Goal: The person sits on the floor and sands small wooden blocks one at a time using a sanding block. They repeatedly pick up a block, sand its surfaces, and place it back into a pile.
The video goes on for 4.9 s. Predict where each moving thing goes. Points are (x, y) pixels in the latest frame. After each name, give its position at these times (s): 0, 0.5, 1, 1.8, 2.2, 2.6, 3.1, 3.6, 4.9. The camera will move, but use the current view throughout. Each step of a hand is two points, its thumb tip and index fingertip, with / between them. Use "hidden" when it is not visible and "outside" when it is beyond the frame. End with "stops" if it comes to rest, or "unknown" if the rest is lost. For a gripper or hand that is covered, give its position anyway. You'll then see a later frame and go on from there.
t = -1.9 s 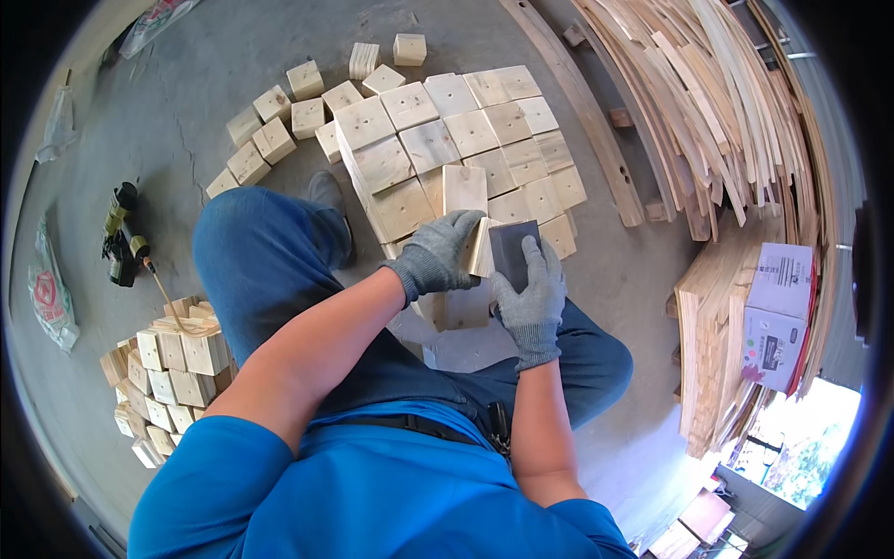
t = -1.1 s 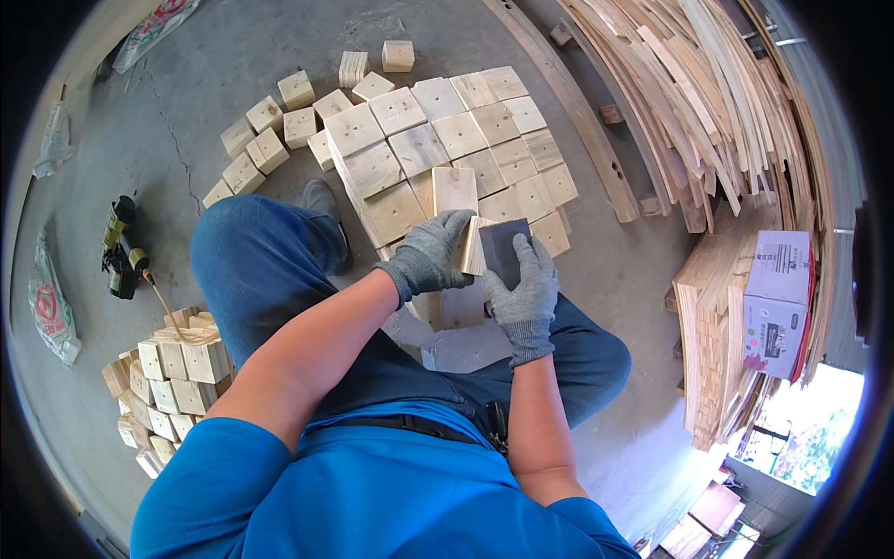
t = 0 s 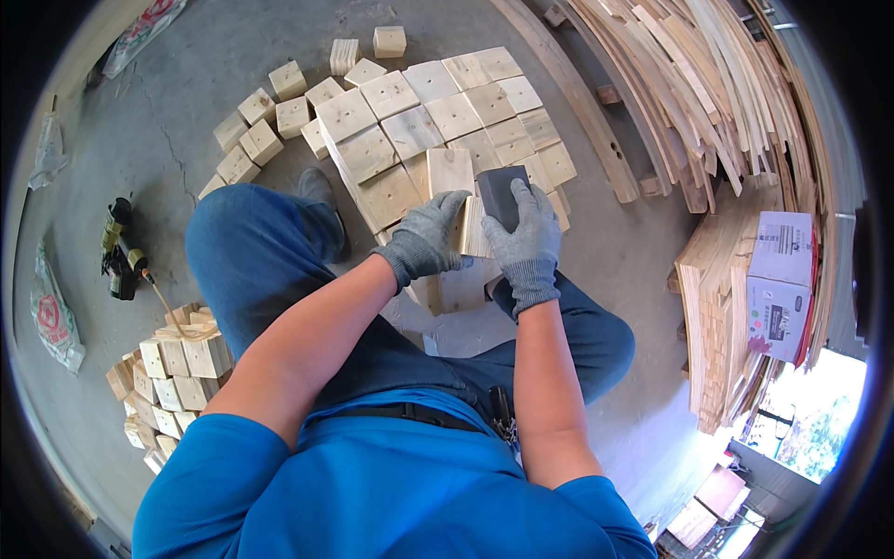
small wooden block: (476, 228) (483, 224) (470, 228) (475, 224) (466, 221) (471, 206) (463, 199) (464, 218) (458, 219)
dark gray sanding block: (504, 198) (493, 260) (492, 209) (531, 279) (527, 279) (523, 272) (519, 274) hidden (496, 272)
left hand: (466, 263)/(463, 194) (468, 263)/(464, 195) (467, 263)/(462, 193) (458, 262)/(452, 186) (448, 258)/(451, 179) (455, 240)/(462, 167) (440, 234)/(458, 177) (444, 261)/(463, 208) (443, 250)/(443, 183)
right hand: (490, 220)/(517, 181) (479, 293)/(504, 247) (480, 235)/(506, 193) (511, 287)/(547, 262) (516, 286)/(544, 263) (511, 281)/(541, 258) (508, 281)/(534, 259) unknown

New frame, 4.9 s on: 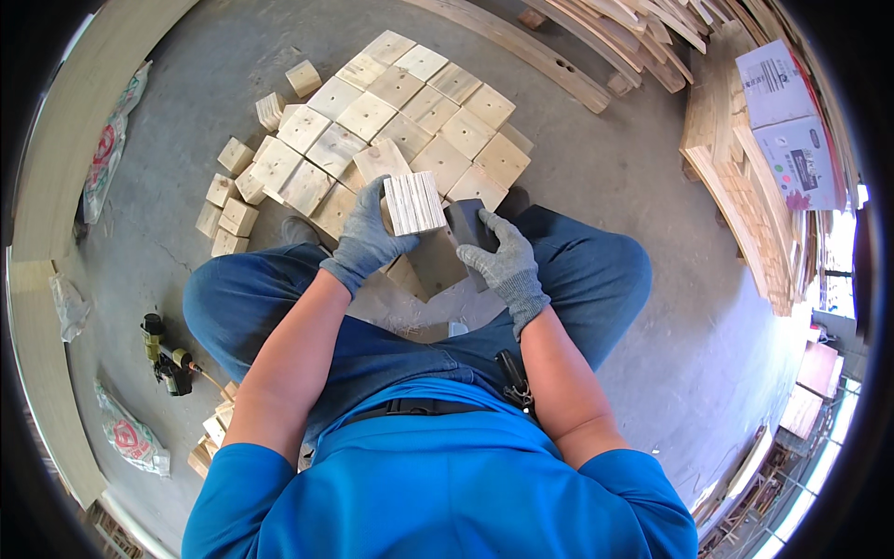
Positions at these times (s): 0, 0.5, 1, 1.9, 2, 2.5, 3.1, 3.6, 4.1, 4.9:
dark gray sanding block: (469, 238) (471, 236) (473, 236) (494, 229) (502, 226) (460, 222) (428, 170) (443, 216) (416, 170) (420, 169)
left hand: (412, 239)/(383, 179) (411, 243)/(382, 180) (419, 245)/(384, 186) (426, 238)/(391, 182) stops
right hand: (461, 253)/(485, 215) (461, 252)/(486, 214) (463, 250)/(486, 212) (480, 242)/(505, 207) (487, 237)/(514, 201) (455, 256)/(470, 201) (425, 196)/(434, 151) (439, 246)/(448, 194) (412, 195)/(419, 149) (417, 195)/(424, 149)

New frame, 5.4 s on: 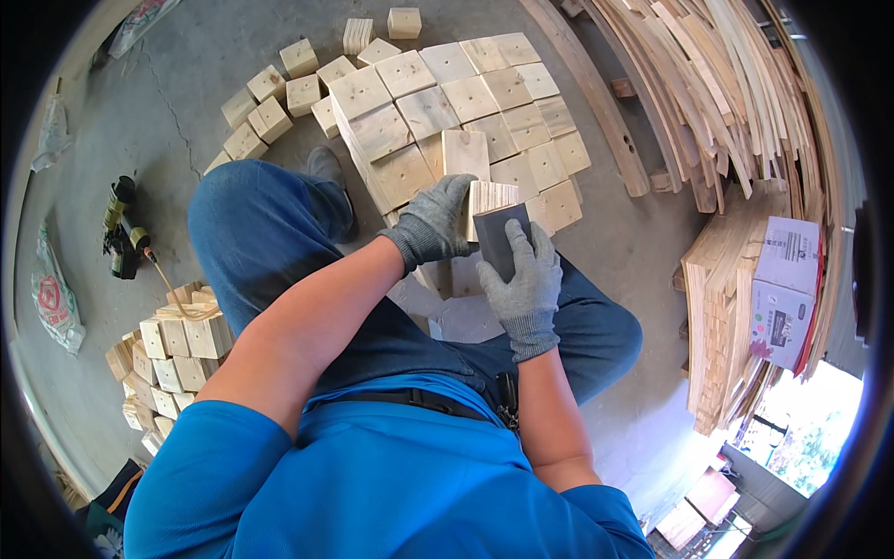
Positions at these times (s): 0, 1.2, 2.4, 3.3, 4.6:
dark gray sanding block: (503, 239) (524, 204) (547, 208) (537, 183) (502, 253)
right hand: (486, 266)/(513, 222) (507, 220)/(540, 187) (540, 214)/(554, 184) (532, 185)/(519, 171) (488, 285)/(512, 236)

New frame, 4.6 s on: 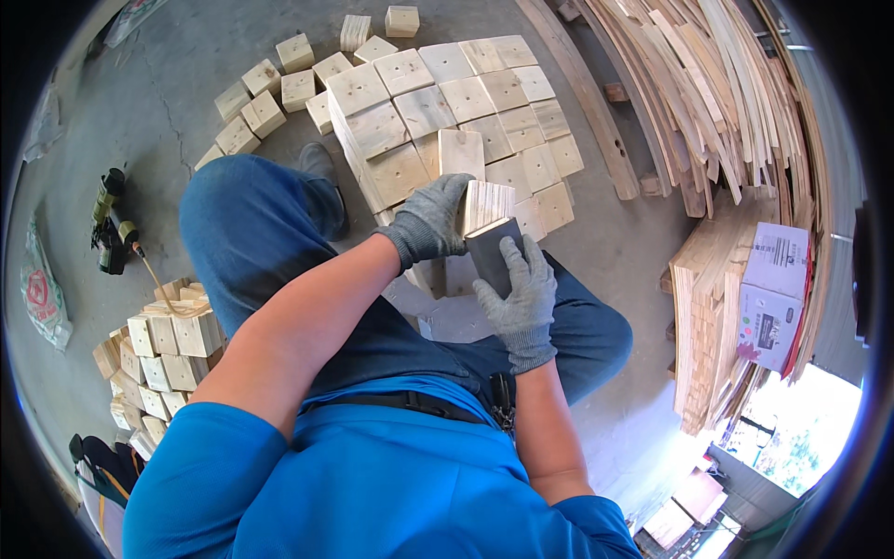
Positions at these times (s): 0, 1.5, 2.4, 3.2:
small wooden block: (486, 207) (482, 211) (473, 206) (467, 171)
dark gray sanding block: (496, 253) (517, 175) (563, 225) (550, 219)
left hand: (473, 243)/(468, 179) (470, 241)/(469, 180) (457, 244)/(459, 161) (449, 204)/(459, 139)
right hand: (481, 285)/(506, 237) (503, 194)/(531, 160) (550, 233)/(579, 210) (534, 234)/(564, 208)

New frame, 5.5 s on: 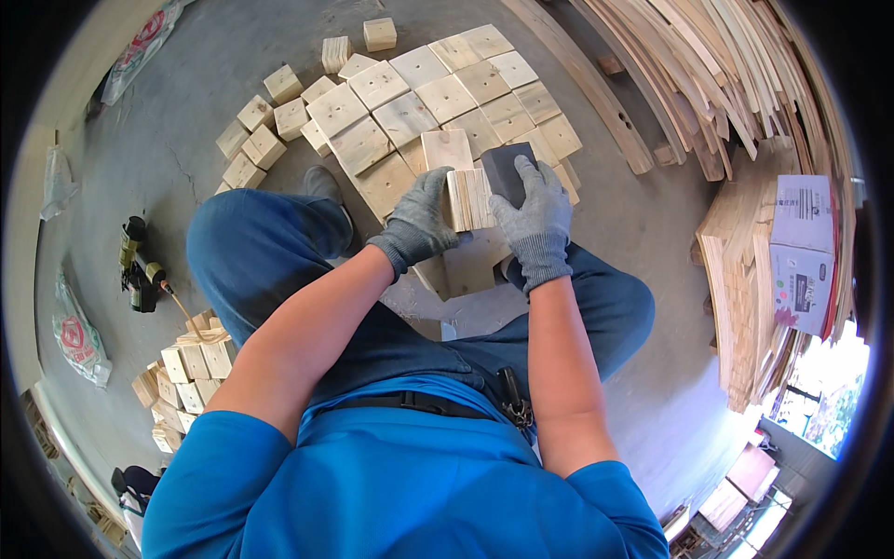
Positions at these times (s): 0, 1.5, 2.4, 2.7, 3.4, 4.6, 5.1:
dark gray sanding block: (510, 176) (519, 220) (516, 202) (519, 175) (511, 165) (524, 176) (512, 188)
right hand: (497, 198)/(521, 159) (500, 243)/(513, 205) (499, 225)/(512, 187) (500, 195)/(514, 157) (491, 183)/(506, 148) (503, 197)/(520, 161) (492, 209)/(507, 172)

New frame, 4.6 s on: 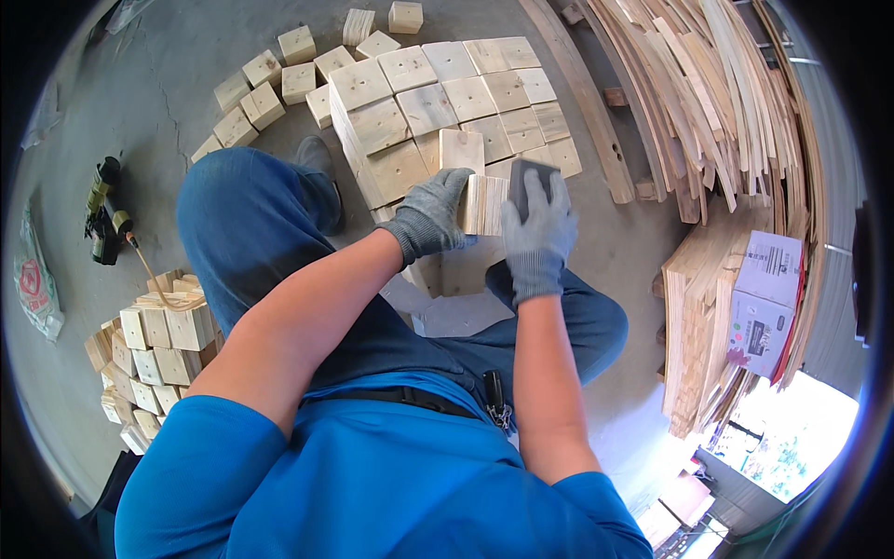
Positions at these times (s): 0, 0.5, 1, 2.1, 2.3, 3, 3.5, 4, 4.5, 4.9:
dark gray sanding block: (534, 191) (519, 199) (522, 196) (497, 236) (492, 223) (494, 244) (497, 157) (492, 243) (495, 167) (491, 237)
right hand: (510, 206)/(533, 176) (496, 215)/(518, 184) (503, 210)/(529, 178) (473, 261)/(493, 223) (472, 247)/(489, 208) (471, 271)/(488, 232) (478, 174)/(497, 140) (471, 272)/(487, 233) (474, 187)/(495, 150) (473, 266)/(489, 228)

